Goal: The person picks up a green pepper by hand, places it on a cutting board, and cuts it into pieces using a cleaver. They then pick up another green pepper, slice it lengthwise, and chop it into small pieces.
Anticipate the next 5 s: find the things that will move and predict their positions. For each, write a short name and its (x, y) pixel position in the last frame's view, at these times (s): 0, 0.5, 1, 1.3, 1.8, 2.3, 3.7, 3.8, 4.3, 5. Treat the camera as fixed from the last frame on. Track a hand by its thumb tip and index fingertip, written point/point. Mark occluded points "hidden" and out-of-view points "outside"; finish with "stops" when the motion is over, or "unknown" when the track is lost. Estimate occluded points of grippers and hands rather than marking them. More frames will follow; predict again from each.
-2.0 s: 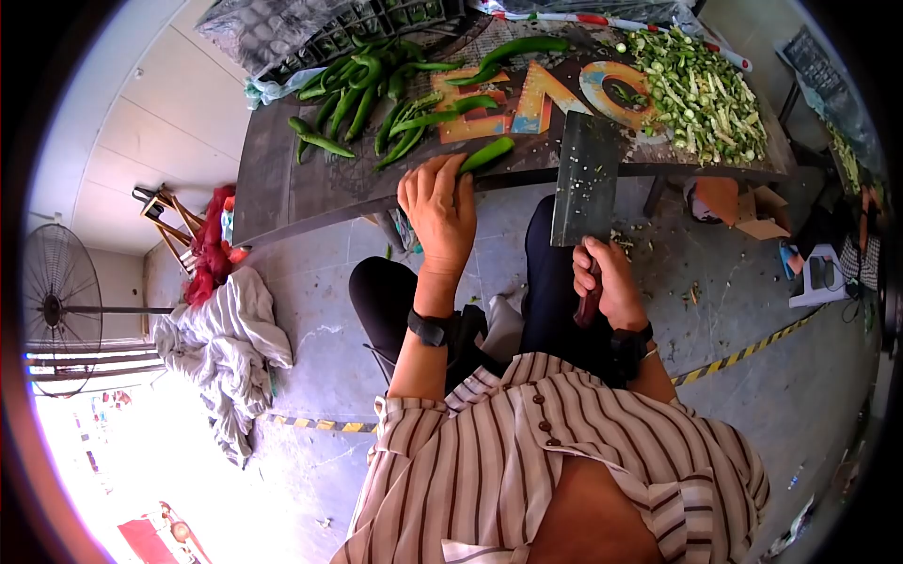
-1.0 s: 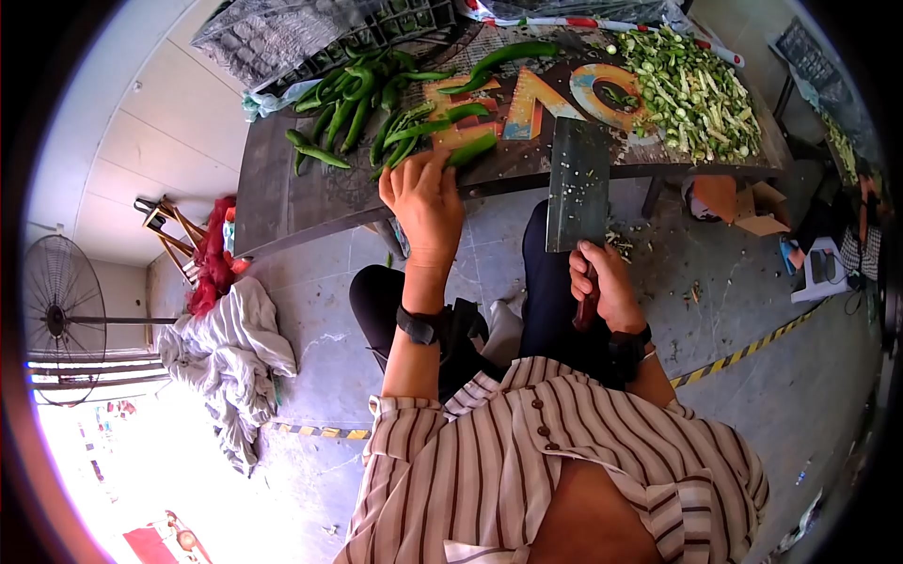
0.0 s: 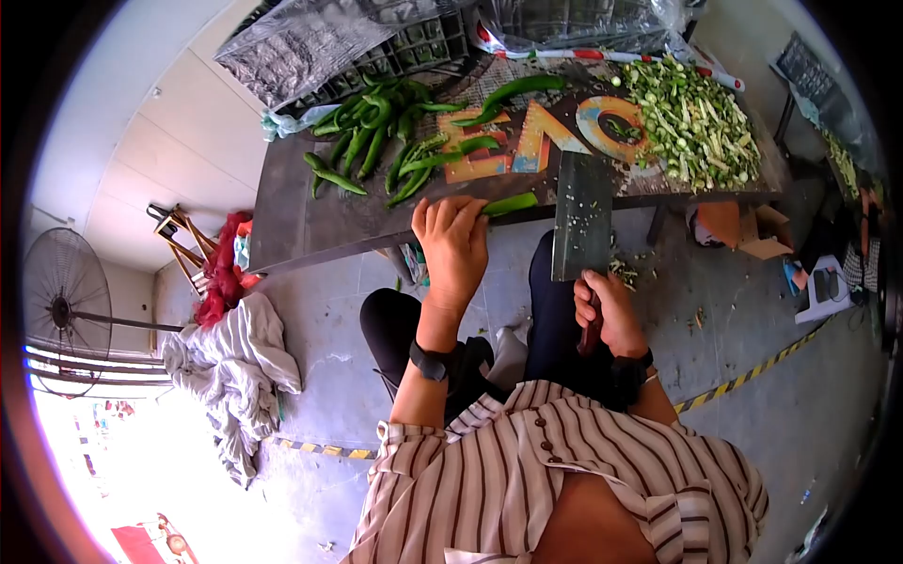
green pepper split lengthwise: (501, 206) (482, 191) (482, 194) (482, 194) (475, 190) (475, 189) (493, 196) stops
left hand: (477, 216)/(481, 202) (467, 203)/(460, 185) (472, 207)/(461, 192) (470, 205)/(462, 193) (463, 203)/(456, 189) (461, 202)/(455, 189) unknown

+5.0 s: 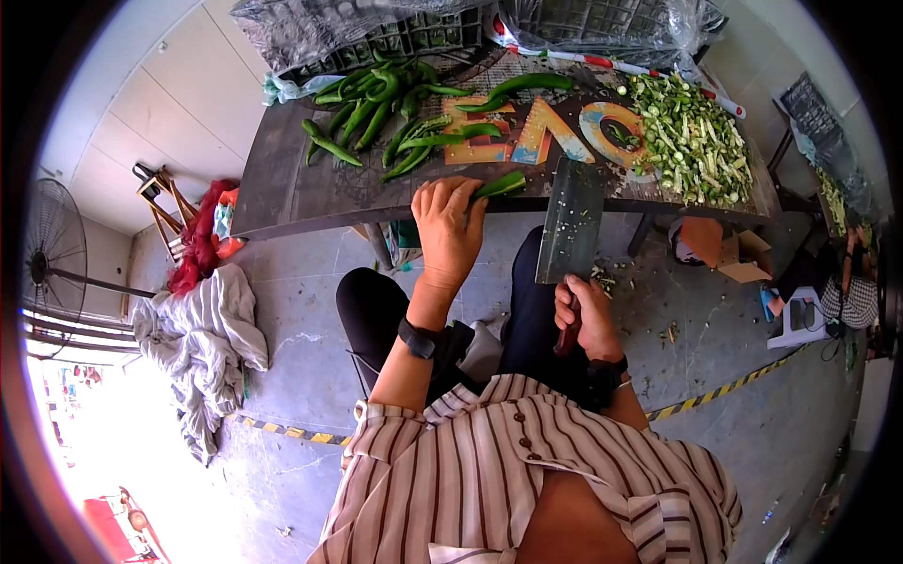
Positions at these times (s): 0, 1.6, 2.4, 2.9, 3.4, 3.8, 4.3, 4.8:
cleaver with dark red handle: (570, 237) (562, 241) (561, 244) (560, 246) (556, 247) (554, 246) (552, 246) (560, 247)

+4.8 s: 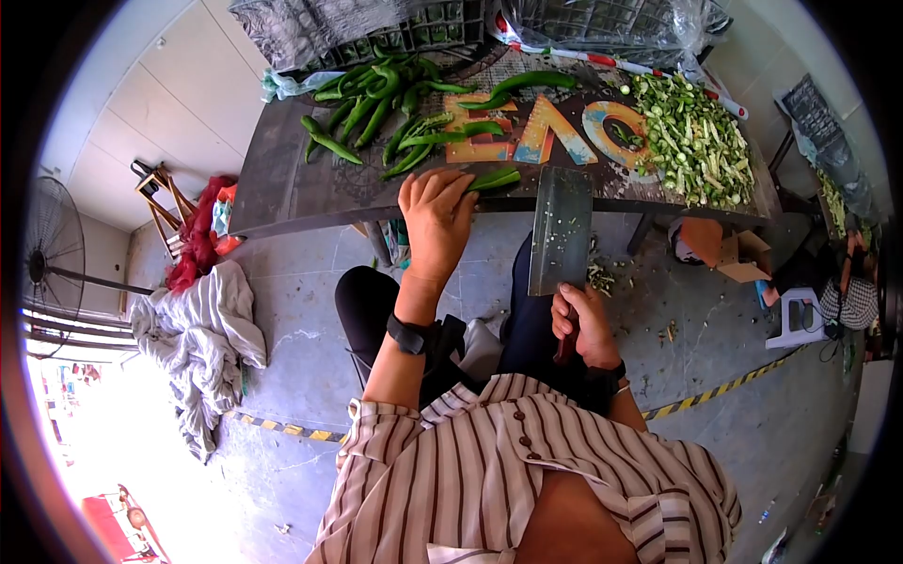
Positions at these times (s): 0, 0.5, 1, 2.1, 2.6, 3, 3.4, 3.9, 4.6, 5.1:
cleaver with dark red handle: (562, 247) (561, 247) (629, 244) (669, 258) (659, 254) (658, 257) (651, 256) (643, 252) (631, 249) (631, 251)
green pepper split lengthwise: (487, 180) (490, 174) (516, 172) (513, 154) (506, 157) stops
left hand: (468, 193)/(467, 176) (472, 190)/(471, 175) (498, 185)/(496, 172) (495, 166)/(496, 149) (488, 159)/(478, 133) (498, 163)/(481, 133) (499, 164)/(484, 135) stops
right hand: (564, 285)/(564, 297) (565, 284)/(564, 296) (622, 276)/(619, 294) (660, 291)/(652, 296) (651, 288)/(643, 293) (650, 291)/(642, 297) (643, 290)/(636, 297) (635, 288)/(630, 295) (626, 286)/(621, 294) (625, 285)/(623, 303)

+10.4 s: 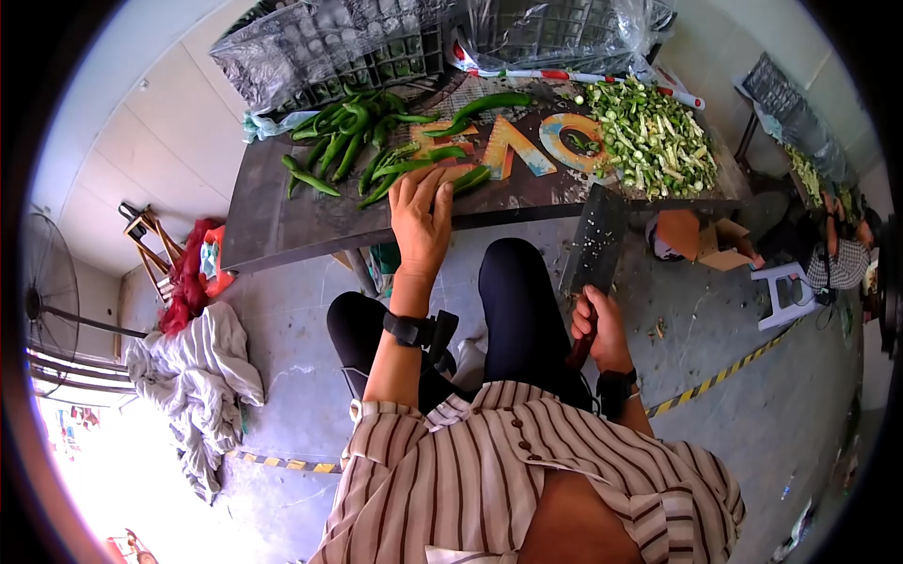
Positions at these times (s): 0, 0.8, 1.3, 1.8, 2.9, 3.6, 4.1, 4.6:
cleaver with dark red handle: (594, 255) (601, 264) (611, 243) (587, 196) (519, 152) (511, 161) (504, 160) (501, 165)
left hand: (449, 186)/(443, 171) (425, 251)/(419, 225) (451, 203)/(445, 175) (498, 237)/(489, 214) (510, 276)/(509, 255) (498, 281)/(495, 265) stops
right hand: (590, 286)/(587, 299) (599, 298)/(596, 315) (607, 278)/(604, 299) (590, 233)/(581, 245) (518, 221)/(501, 219) unknown

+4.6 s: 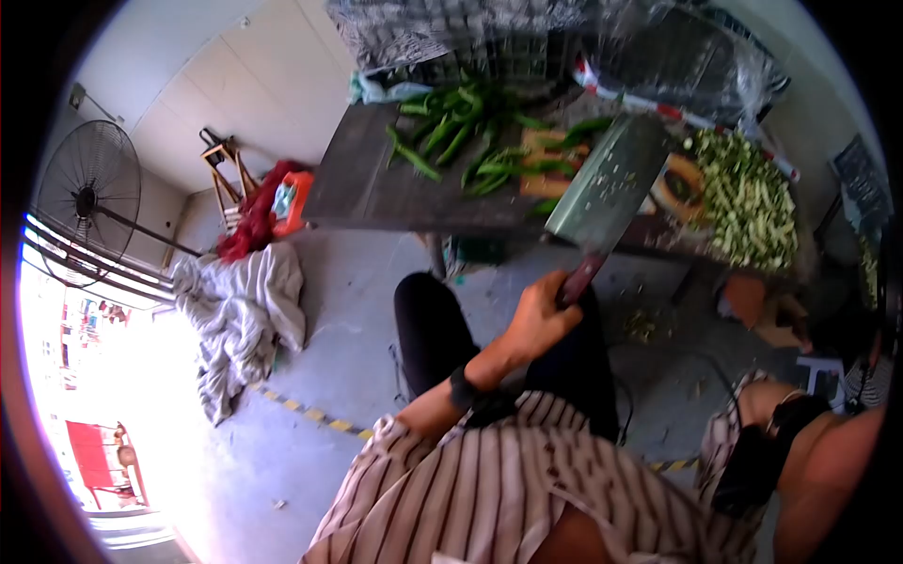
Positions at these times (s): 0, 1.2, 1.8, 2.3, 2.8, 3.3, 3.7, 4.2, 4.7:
cleaver with dark red handle: (607, 195) (608, 192) (674, 229) (719, 286) (699, 219) (698, 199) (692, 195) stops
left hand: (573, 309)/(571, 289) (575, 305)/(575, 286) (621, 331)/(619, 304) (560, 259)/(562, 223) (577, 214)/(575, 175) (581, 205)/(572, 178) (579, 200)/(571, 182) (572, 199)/(574, 184) (567, 197)/(572, 180)

